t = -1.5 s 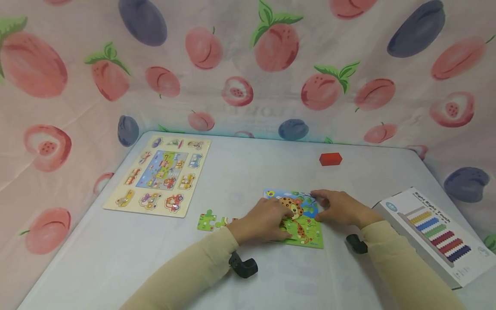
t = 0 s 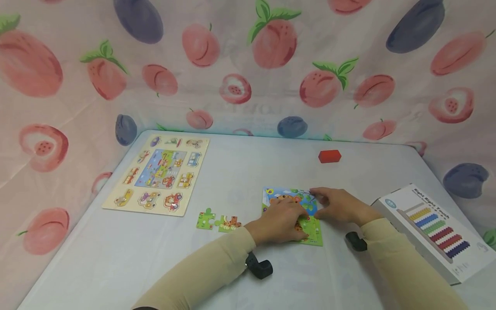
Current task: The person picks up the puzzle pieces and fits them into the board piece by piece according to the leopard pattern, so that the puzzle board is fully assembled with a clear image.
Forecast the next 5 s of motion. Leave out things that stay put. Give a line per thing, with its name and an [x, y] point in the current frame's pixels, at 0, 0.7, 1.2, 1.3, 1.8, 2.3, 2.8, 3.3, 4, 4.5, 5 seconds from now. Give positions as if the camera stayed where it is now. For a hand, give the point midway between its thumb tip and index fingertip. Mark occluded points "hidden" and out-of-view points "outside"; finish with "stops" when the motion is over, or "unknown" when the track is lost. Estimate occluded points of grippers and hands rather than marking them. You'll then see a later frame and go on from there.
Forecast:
left hand: [309, 226] [306, 224] [305, 226] [305, 226] [308, 227] [308, 228] [308, 228] [307, 224] [275, 212] [252, 210] [237, 208]

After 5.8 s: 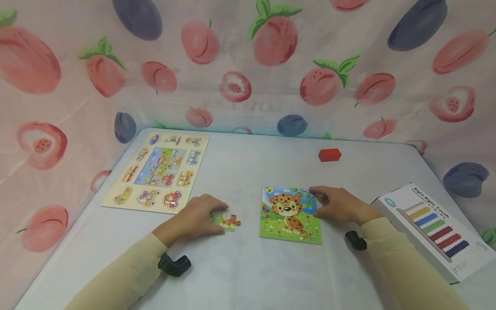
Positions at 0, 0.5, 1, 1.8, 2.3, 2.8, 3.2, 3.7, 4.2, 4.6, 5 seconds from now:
jigsaw piece with leopard body and paws: [228, 222] [227, 223] [229, 222] [248, 220] [263, 223] [274, 226] [283, 225] [288, 226] stops
left hand: [228, 219] [224, 220] [226, 220] [244, 219] [258, 221] [268, 223] [277, 224] [284, 226] [287, 225] stops

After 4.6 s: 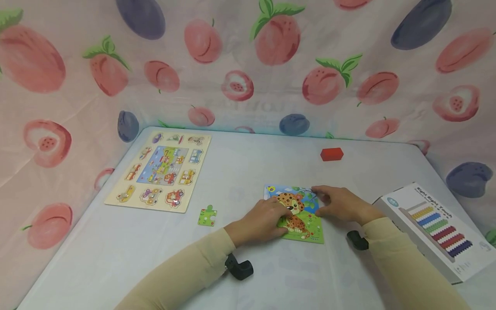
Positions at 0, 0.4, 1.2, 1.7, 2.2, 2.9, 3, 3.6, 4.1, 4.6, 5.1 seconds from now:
green grass corner jigsaw piece: [207, 217] [207, 217] [207, 217] [207, 217] [207, 217] [207, 217] [207, 217] [207, 216] [207, 215] [207, 214] [222, 220]
left hand: [291, 224] [292, 225] [299, 227] [300, 226] [292, 219] [266, 213] [262, 211] [233, 206] [213, 212] [212, 214] [226, 218]

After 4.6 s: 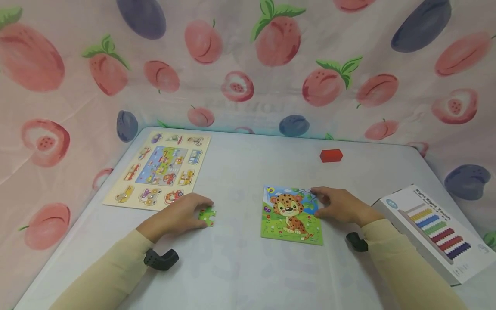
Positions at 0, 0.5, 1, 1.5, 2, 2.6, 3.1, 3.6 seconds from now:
green grass corner jigsaw piece: [207, 215] [221, 221] [251, 227] [267, 225] [271, 224] stops
left hand: [212, 214] [225, 219] [255, 224] [269, 224] [275, 224] stops

